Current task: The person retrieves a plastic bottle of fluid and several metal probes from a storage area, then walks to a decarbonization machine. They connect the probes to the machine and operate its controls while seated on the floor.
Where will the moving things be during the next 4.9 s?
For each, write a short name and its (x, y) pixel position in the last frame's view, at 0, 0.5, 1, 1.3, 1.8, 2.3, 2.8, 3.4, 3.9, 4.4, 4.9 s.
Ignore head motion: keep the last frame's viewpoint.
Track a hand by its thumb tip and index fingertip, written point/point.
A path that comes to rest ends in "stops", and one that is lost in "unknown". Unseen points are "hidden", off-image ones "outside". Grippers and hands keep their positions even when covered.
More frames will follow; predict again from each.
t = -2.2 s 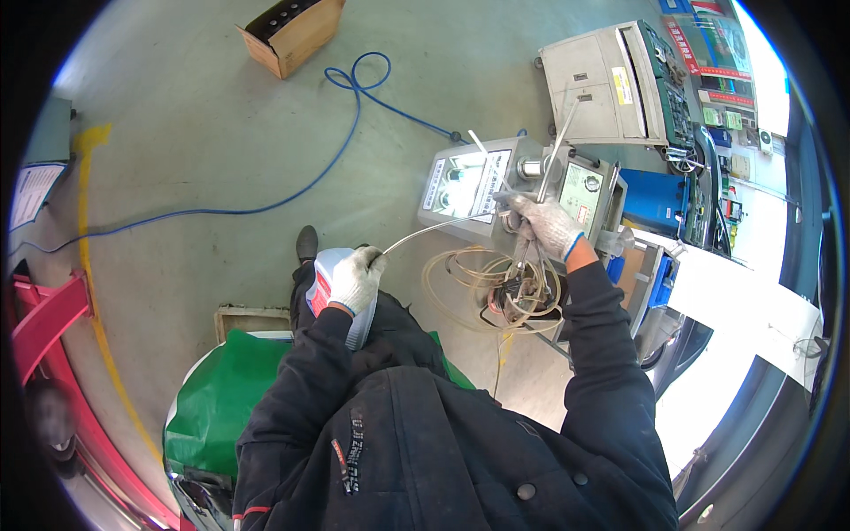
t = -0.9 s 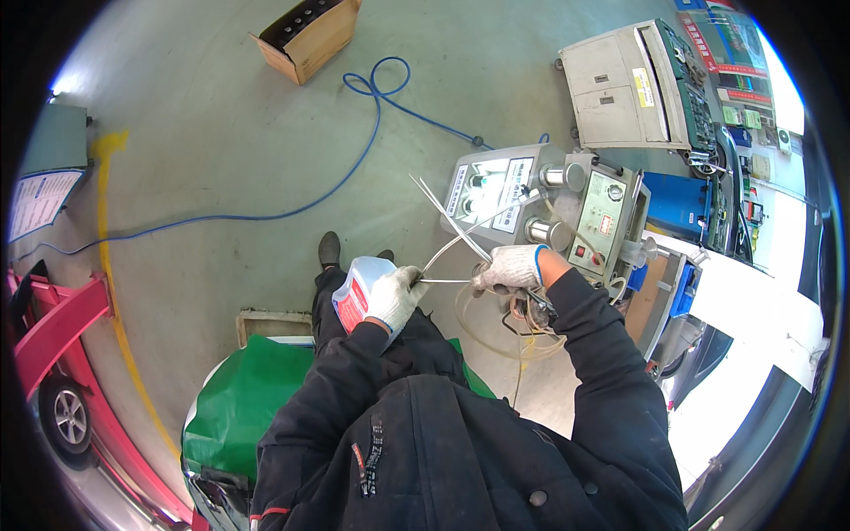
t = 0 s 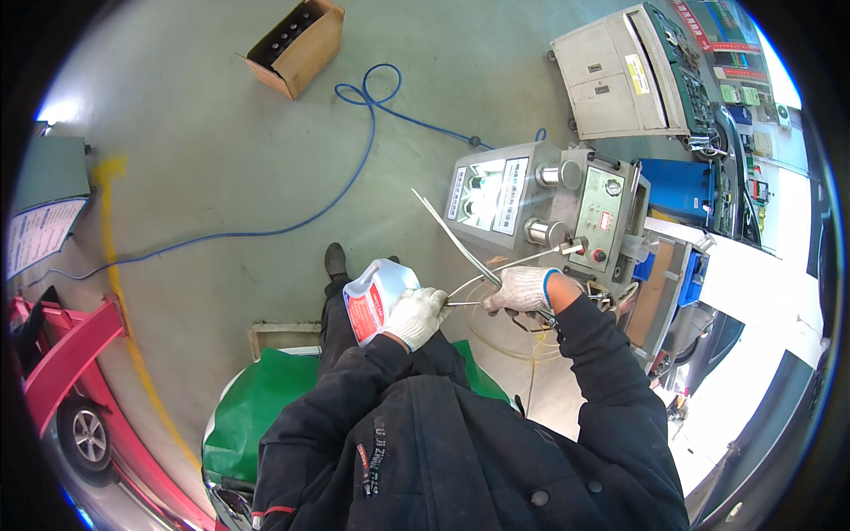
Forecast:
white plastic bottle with red label: (376, 297) (321, 241) (335, 191) (377, 164) (432, 155) (432, 176) stops
bunch of metal probes with hoses: (495, 281) (459, 288) (448, 278) (461, 266) (434, 239) (430, 234) (425, 231) (435, 250) (447, 252) (434, 245) (433, 227)
left hand: (449, 309)/(441, 304) (410, 287)/(399, 277) (397, 262)/(390, 252) (416, 246)/(417, 238) (420, 211)/(423, 204) (418, 198)/(423, 197) (419, 199)/(423, 197) stops
right hand: (487, 308)/(503, 314) (449, 302)/(475, 312) (444, 288)/(462, 275) (461, 273)/(471, 282) (442, 229)/(446, 247) (432, 211)/(429, 216) (425, 198)/(425, 202) (484, 281)/(471, 266) (486, 251)/(458, 243) (412, 270)/(416, 268) (427, 232)/(422, 243)

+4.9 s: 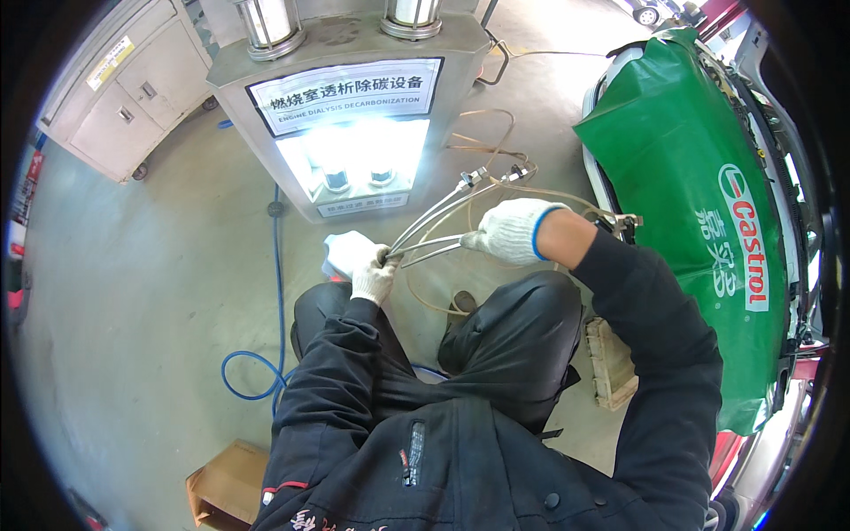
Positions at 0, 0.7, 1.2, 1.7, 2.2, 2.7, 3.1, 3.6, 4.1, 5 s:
bunch of metal probes with hoses: (444, 228) (447, 220) (455, 226) (445, 235) (424, 228) (416, 233) (410, 223) (410, 220) (420, 216) (422, 214)
left hand: (400, 254)/(392, 257) (390, 288)/(387, 274) (390, 266)/(383, 266) (391, 267)/(382, 271) (385, 266)/(380, 263) (387, 259)/(381, 264) (373, 250)/(368, 258) (371, 250)/(367, 261) (376, 250)/(371, 260) (378, 252)/(374, 256)
right hand: (475, 241)/(492, 243) (430, 242)/(431, 235) (403, 264)/(402, 252) (516, 163)/(512, 172) (472, 209)/(470, 169) (460, 225)/(455, 169) (485, 107)/(485, 70) outside outside outside

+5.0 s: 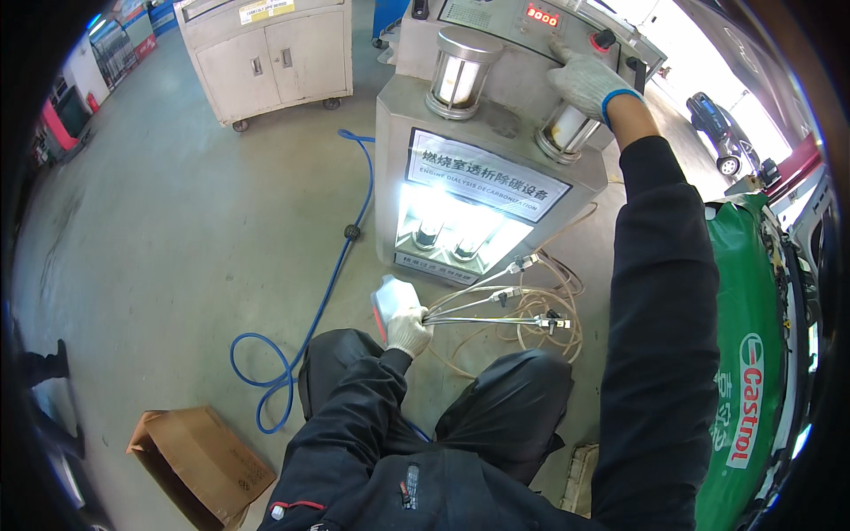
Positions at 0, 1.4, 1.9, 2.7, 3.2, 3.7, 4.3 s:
right hand: (558, 74)/(555, 46) (555, 79)/(548, 51) (562, 78)/(560, 70) (557, 75)/(545, 49) (554, 70)/(545, 40) (560, 75)/(550, 50) (555, 66)/(521, 30)

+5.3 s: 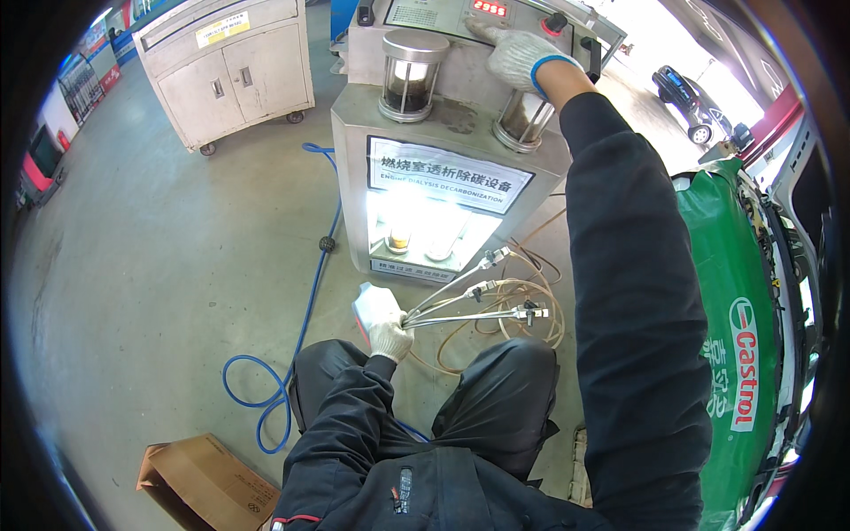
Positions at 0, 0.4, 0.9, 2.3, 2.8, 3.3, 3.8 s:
right hand: (502, 52)/(471, 19) (512, 59)/(500, 38) (524, 58)/(515, 51) (502, 54)/(474, 28) stops

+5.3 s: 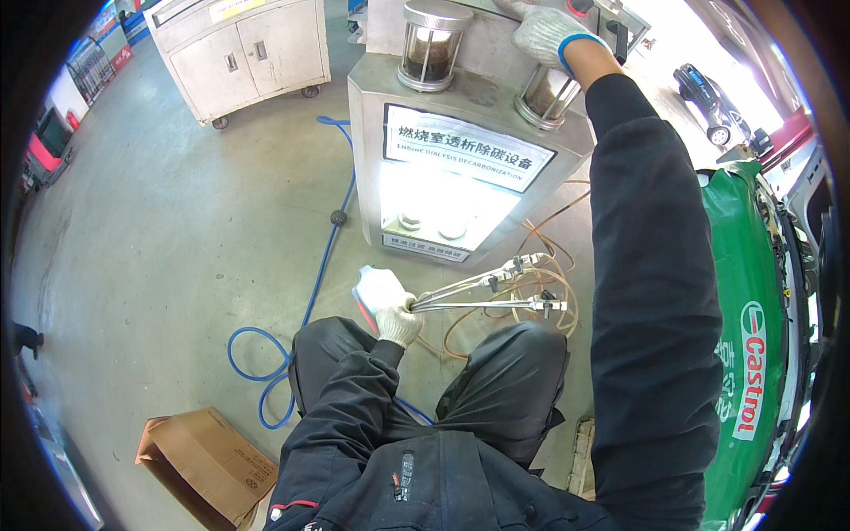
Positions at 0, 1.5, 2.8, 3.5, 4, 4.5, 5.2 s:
right hand: (529, 28)/(504, 4) (540, 318)/(554, 305) (542, 310)/(534, 306) (528, 269)/(534, 248) (519, 280)/(518, 276) (482, 300)/(504, 282) (508, 299)/(511, 288)

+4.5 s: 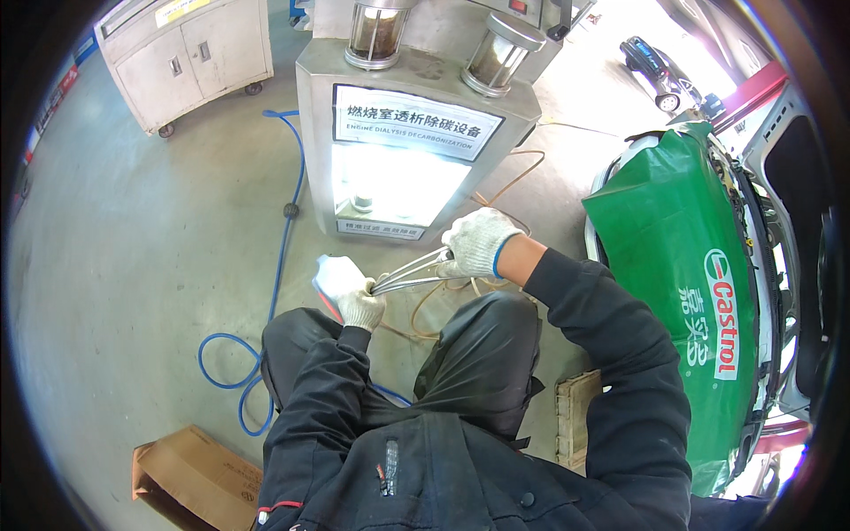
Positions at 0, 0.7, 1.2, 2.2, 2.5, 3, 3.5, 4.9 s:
right hand: (444, 271)/(464, 251) (470, 267)/(471, 257) (475, 258)/(468, 258) (480, 15)/outside (481, 14)/(473, 8) (476, 13)/(473, 1) (486, 21)/(490, 24) (484, 17)/(488, 17)

